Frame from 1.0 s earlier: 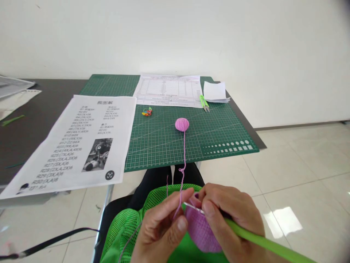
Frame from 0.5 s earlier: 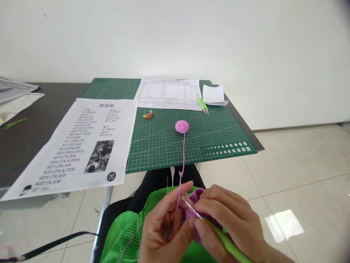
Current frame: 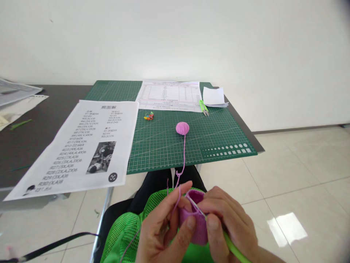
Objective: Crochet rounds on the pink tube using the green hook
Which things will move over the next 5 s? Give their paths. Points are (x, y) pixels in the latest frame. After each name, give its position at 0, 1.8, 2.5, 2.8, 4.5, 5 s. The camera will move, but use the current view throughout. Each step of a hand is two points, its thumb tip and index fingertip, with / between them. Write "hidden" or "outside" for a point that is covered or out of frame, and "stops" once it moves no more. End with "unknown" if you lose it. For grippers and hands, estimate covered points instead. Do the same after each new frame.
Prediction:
pink crocheted tube: (194, 217) hidden hidden (187, 210) (195, 235) (198, 245)
green-handled crochet hook: (225, 237) outside (242, 259) (224, 253) outside outside
right hand: (208, 213)/(197, 217) outside outside (186, 224)/(193, 231) (224, 252)/outside outside

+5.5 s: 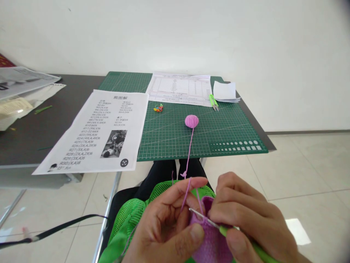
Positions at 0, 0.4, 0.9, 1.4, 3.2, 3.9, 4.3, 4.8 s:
pink crocheted tube: (211, 235) (206, 220) (201, 195) (215, 234) (218, 237) (209, 222) (199, 209) (210, 229)
green-handled crochet hook: (241, 240) (237, 239) (229, 231) hidden (252, 240) (234, 233) (226, 230) (253, 248)
left hand: (210, 224)/(203, 182) (206, 207)/(193, 173) (203, 198)/(189, 169) (219, 222)/(206, 177) (217, 221)/(205, 170) (212, 221)/(200, 172) (202, 203)/(179, 168) (211, 214)/(196, 172)
right hand: (214, 226)/(209, 243) (223, 205)/(218, 233) (216, 226)/(205, 211) unknown

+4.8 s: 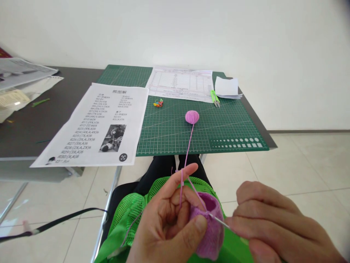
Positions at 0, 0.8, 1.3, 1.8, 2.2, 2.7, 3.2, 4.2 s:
pink crocheted tube: (208, 224) (216, 232) (200, 194) (208, 226) (218, 234) (212, 217) (212, 216) (219, 229)
green-handled crochet hook: (252, 244) (248, 236) (233, 228) (241, 234) (282, 244) (248, 232) (238, 233) hidden
left hand: (209, 210)/(195, 168) (218, 221)/(206, 175) (202, 192)/(177, 161) (208, 207)/(196, 167) (219, 225)/(207, 178) (216, 215)/(205, 173) (217, 207)/(193, 154) (226, 227)/(207, 167)
right hand: (244, 236)/(228, 231) (240, 218)/(226, 232) (207, 191)/(212, 220) (233, 245)/(222, 223) (263, 226)/(260, 252) (240, 214)/(228, 227) (237, 236)/(216, 218) unknown

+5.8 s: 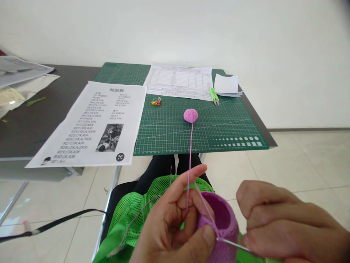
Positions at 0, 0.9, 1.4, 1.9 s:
pink crocheted tube: (219, 228) (208, 205) (212, 224) (217, 228)
green-handled crochet hook: (260, 255) (240, 229) (239, 235) (269, 251)
left hand: (219, 223)/(205, 167) (208, 198)/(186, 162) (213, 209)/(202, 168) (226, 228)/(216, 181)
right hand: outside/(250, 260) (218, 194)/(216, 217) (216, 224)/(216, 219) (277, 224)/(262, 256)

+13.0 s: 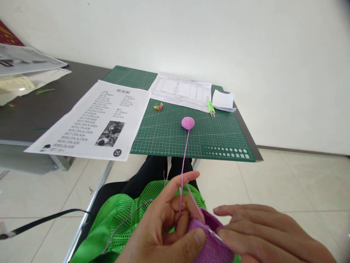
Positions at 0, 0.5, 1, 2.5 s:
pink crocheted tube: (211, 240) (218, 240) (214, 235) (207, 229)
left hand: (209, 228)/(200, 175) (215, 232)/(209, 178) (216, 225)/(205, 174) (213, 224)/(207, 183)

